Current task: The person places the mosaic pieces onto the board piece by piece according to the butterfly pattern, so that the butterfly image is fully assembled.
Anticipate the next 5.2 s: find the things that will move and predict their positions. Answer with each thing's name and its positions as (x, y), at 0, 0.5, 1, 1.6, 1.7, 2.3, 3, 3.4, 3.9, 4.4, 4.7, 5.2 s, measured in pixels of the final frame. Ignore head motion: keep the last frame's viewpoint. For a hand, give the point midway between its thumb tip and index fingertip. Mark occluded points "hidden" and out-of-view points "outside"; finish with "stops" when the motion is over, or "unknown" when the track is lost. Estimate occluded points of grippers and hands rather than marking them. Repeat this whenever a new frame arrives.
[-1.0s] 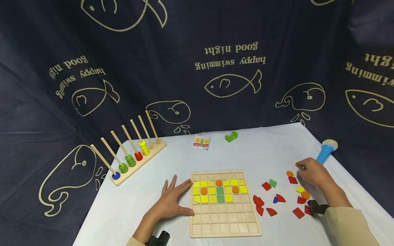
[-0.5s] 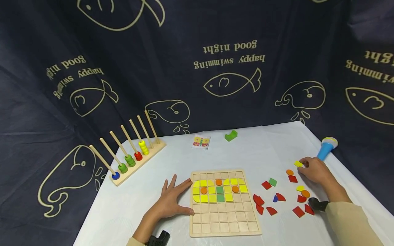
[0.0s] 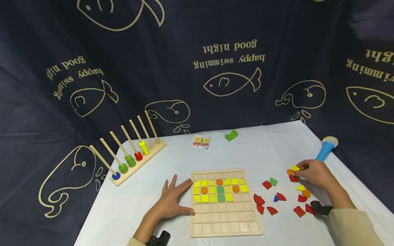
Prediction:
yellow square tile: (295, 168) (278, 172) (257, 180) (240, 195) stops
right hand: (298, 173) (280, 175) (260, 182) (242, 197) (241, 198) (240, 201) (270, 185) (291, 191) (301, 192) (305, 195) (298, 194) (295, 195)

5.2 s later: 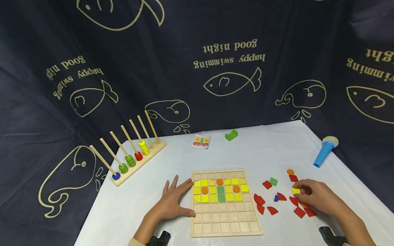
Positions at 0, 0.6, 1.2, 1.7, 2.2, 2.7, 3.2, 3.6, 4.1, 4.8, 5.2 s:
yellow quarter-circle tile: (296, 191) (287, 191) (263, 194) (251, 197) (246, 197) stops
right hand: (295, 195) (284, 195) (261, 198) (250, 201) (247, 198) (249, 198) (261, 202) (263, 203) (260, 201) (261, 201) (258, 199)

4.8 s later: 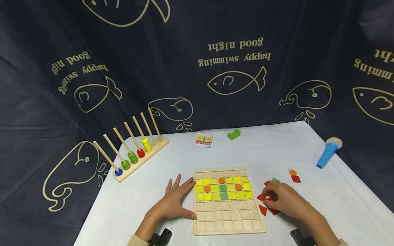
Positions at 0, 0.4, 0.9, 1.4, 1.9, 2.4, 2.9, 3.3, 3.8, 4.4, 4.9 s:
red quarter-circle tile: (262, 197) (258, 197) (239, 199) (222, 201) (208, 202) (201, 206) stops
right hand: (263, 201) (260, 199) (241, 201) (223, 204) (208, 204) (201, 207) (199, 209) (204, 207) (225, 202) (264, 187) (269, 189)

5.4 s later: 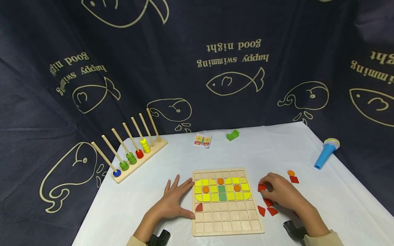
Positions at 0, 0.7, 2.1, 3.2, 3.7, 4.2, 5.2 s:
red square tile: (262, 188) (238, 192) (207, 207) stops
right hand: (261, 191) (237, 195) (207, 209) (246, 194) (276, 194) (285, 203) (290, 188)

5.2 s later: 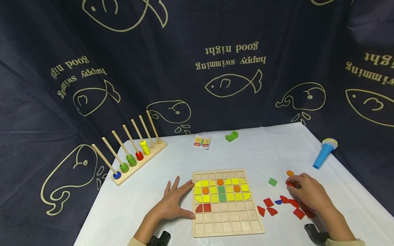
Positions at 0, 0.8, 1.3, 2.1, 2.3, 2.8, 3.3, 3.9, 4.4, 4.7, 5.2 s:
red square tile: (291, 183) (270, 188) (252, 193) (224, 203) (219, 205) (215, 207) stops
green square tile: (273, 182) (273, 182) (273, 182) (273, 182) (273, 182) (273, 182) (273, 182) (272, 182) (263, 186) (247, 192) (227, 205)
right hand: (289, 188) (267, 190) (249, 196) (223, 205) (216, 207) (214, 210) (237, 193) (271, 186) (264, 188) (247, 194) (228, 206)

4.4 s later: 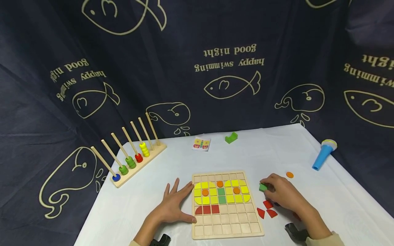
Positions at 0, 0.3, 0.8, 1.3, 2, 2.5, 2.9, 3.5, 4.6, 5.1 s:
green square tile: (263, 187) (246, 194) (226, 207) stops
red square tile: (268, 204) (268, 204) (268, 204) (268, 204) (268, 203) (268, 202) (262, 200) (240, 205) (232, 208) (232, 208)
right hand: (263, 190) (246, 195) (227, 208) (225, 210) (260, 203) (267, 205) (262, 203) (239, 208) (242, 210) (262, 217)

